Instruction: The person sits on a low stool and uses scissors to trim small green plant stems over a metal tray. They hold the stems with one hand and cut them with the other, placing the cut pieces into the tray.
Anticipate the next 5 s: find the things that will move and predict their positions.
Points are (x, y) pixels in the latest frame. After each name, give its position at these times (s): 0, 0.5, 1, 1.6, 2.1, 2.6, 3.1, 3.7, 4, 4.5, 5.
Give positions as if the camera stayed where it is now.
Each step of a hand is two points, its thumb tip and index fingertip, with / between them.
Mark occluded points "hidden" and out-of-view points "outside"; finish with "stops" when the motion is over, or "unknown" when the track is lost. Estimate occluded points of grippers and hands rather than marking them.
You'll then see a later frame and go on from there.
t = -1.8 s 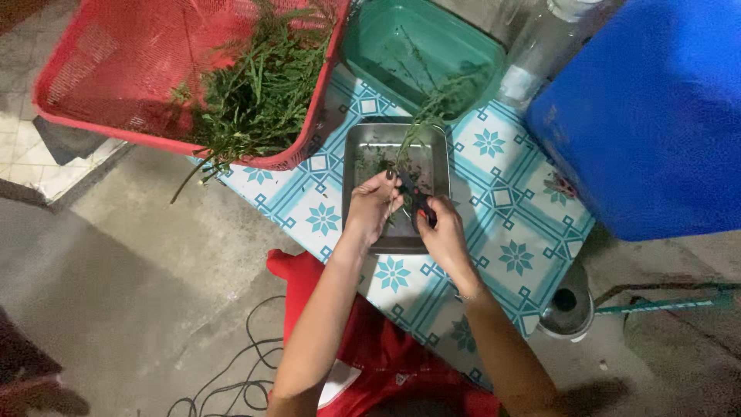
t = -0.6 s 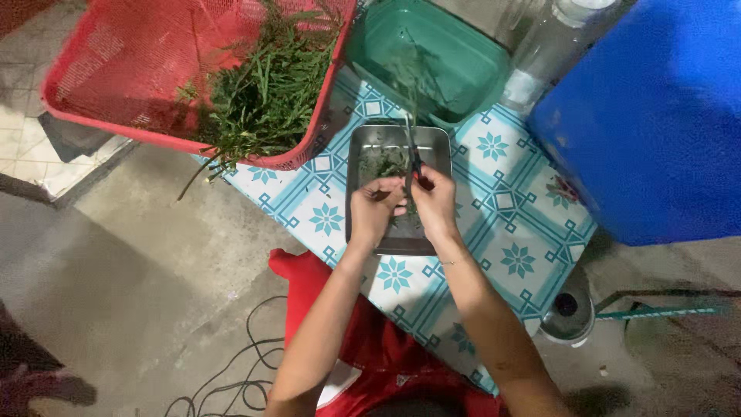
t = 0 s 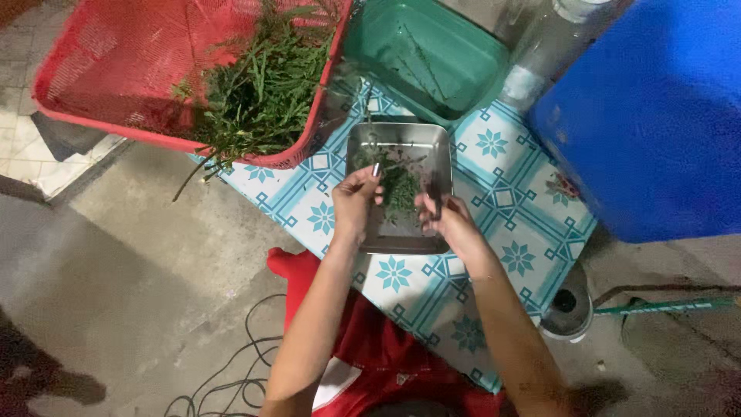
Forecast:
scissors with black and red handles: (433, 191) (426, 195) (419, 197) (419, 197) (415, 201) (411, 209) (410, 208) stops
leafy green plant stem: (368, 114) (365, 113) (362, 112) (363, 112) (370, 113) (380, 112) stops
right hand: (430, 199)/(421, 198) (422, 206)/(424, 217) (416, 215)/(415, 220) (414, 213)/(414, 225) (411, 220)/(414, 228) (407, 227)/(407, 232) (406, 224)/(406, 231) (403, 229)/(402, 235) (400, 226)/(401, 237) (402, 225)/(402, 226) (407, 229)/(405, 233)

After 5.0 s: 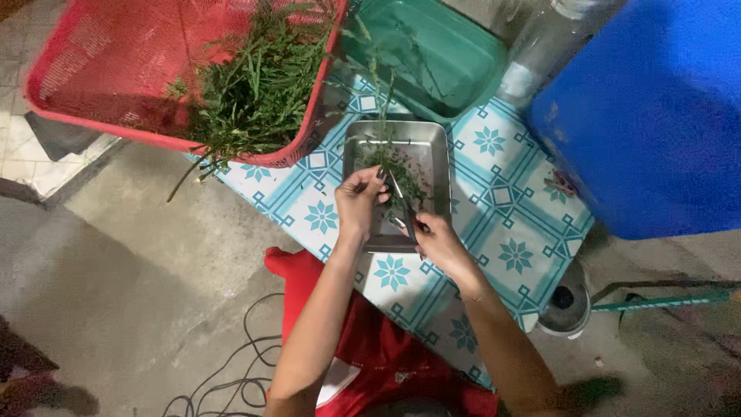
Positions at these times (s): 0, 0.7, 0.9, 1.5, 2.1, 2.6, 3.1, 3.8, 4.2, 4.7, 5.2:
scissors with black and red handles: (403, 206) (416, 207) (416, 208) (420, 186) (419, 192) (416, 193) (415, 196) (416, 196) (411, 198) stops
leafy green plant stem: (383, 111) (367, 117) (358, 115) (361, 116) (363, 115) (367, 121) (369, 124) (374, 125) (376, 121) (383, 124) (387, 126)
left hand: (379, 176)/(381, 170) (352, 164)/(360, 161) (348, 165)/(356, 160) (351, 167)/(354, 166) (351, 166)/(352, 166) (355, 169)/(355, 167) (356, 170)/(356, 169) (360, 171)/(358, 169) (361, 171)/(361, 169) (365, 172)/(363, 168) (368, 172)/(366, 168)
right hand: (406, 228)/(404, 232) (413, 228)/(409, 232) (410, 225)/(406, 232) (416, 202)/(412, 204) (415, 208)/(411, 210) (413, 210)/(410, 214) (411, 213)/(409, 218) (411, 209)/(413, 221) (407, 211)/(407, 221) stops

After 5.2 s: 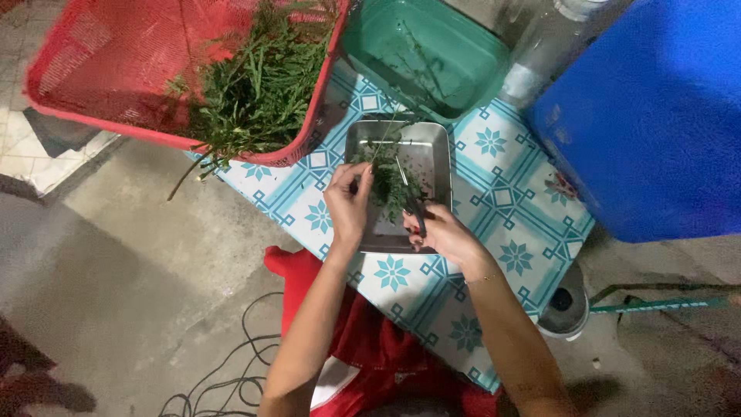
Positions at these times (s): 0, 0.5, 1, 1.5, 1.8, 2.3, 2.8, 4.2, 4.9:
scissors with black and red handles: (411, 198) (407, 201) (406, 202) (403, 201) (404, 201) (405, 206) (404, 210) (414, 210) (402, 219)
leafy green plant stem: (389, 124) (395, 129) (400, 131) (404, 131) (401, 124) (403, 127) (405, 130) (387, 116) (370, 113)
left hand: (370, 171)/(367, 167) (373, 170)/(370, 167) (376, 171)/(373, 167) (378, 173)/(376, 165) (378, 174)/(379, 161) (377, 175)/(379, 167) (377, 176)/(378, 166) (375, 173)/(378, 166) (377, 166)/(382, 161)
right hand: (407, 213)/(410, 221) (402, 217)/(409, 229) (405, 221)/(403, 226) (403, 219)/(399, 223) (403, 219)/(400, 223) (403, 219)/(406, 231) (404, 225)/(406, 236) (408, 231)/(405, 234) (419, 217)/(400, 249)

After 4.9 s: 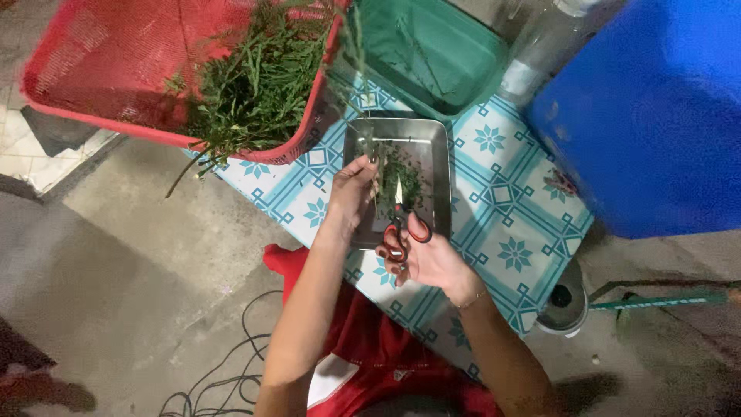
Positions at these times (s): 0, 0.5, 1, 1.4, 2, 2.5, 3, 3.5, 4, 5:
scissors with black and red handles: (399, 215) (404, 212) (404, 208) (400, 213) (399, 213) (399, 210) (399, 208) (397, 211) (396, 215) (413, 189)
leafy green plant stem: (367, 110) (356, 112) (352, 112) (353, 112) (353, 112) (353, 110) (353, 110) (356, 109) (356, 108) (361, 113)
right hand: (416, 213)/(397, 246) (416, 210)/(402, 241) (413, 216)/(405, 242) (410, 216)/(389, 238) (406, 216)/(393, 238) (408, 214)/(391, 237) (408, 213)/(393, 234) (405, 212)/(390, 231) (401, 218)/(390, 236) (416, 212)/(431, 191)

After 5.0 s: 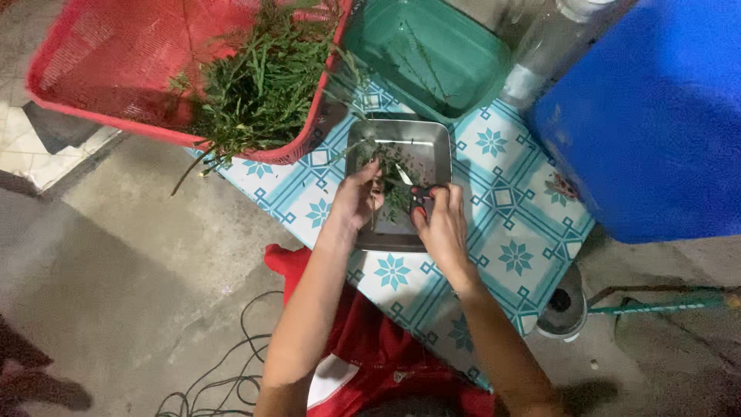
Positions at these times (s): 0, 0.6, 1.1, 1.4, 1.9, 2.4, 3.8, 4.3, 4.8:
scissors with black and red handles: (415, 190) (412, 199) (404, 192) (404, 204) (406, 205) (405, 204) (401, 206) stops
leafy green plant stem: (364, 114) (371, 115) (372, 117) (368, 115) (373, 117) (374, 116) (385, 109) (381, 107) (387, 111)
right hand: (417, 213)/(433, 192) (409, 218)/(407, 210) (397, 212)/(396, 215) (401, 215)/(398, 218) (401, 216)/(399, 223) (399, 215)/(402, 224) (393, 217)/(400, 228) (392, 213)/(394, 221) (394, 214)/(396, 229)

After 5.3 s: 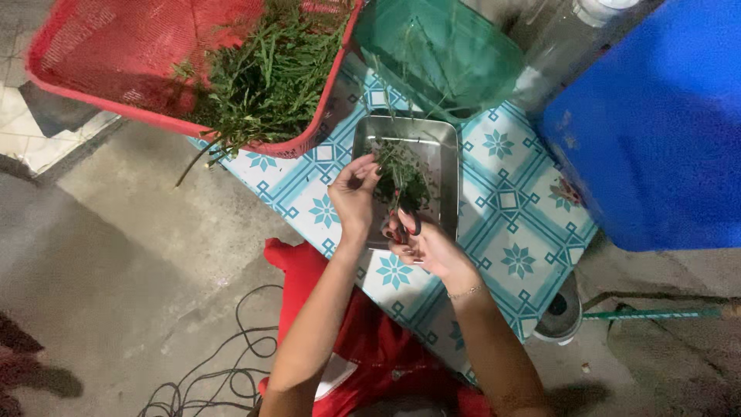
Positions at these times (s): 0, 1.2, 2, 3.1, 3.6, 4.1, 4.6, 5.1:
scissors with black and red handles: (401, 210) (403, 208) (401, 208) (423, 214) (407, 195) (418, 188) stops
leafy green plant stem: (410, 114) (427, 125) (429, 125) (367, 117) (373, 114) stops
left hand: (378, 169)/(370, 158) (378, 173)/(372, 161) (381, 173)/(375, 162) (364, 155)/(371, 154) (363, 162)/(371, 160) stops
right hand: (406, 210)/(398, 228) (400, 219)/(398, 236) (398, 216)/(400, 232) (421, 229)/(411, 232) (408, 205)/(396, 219) (414, 206)/(410, 213) stops

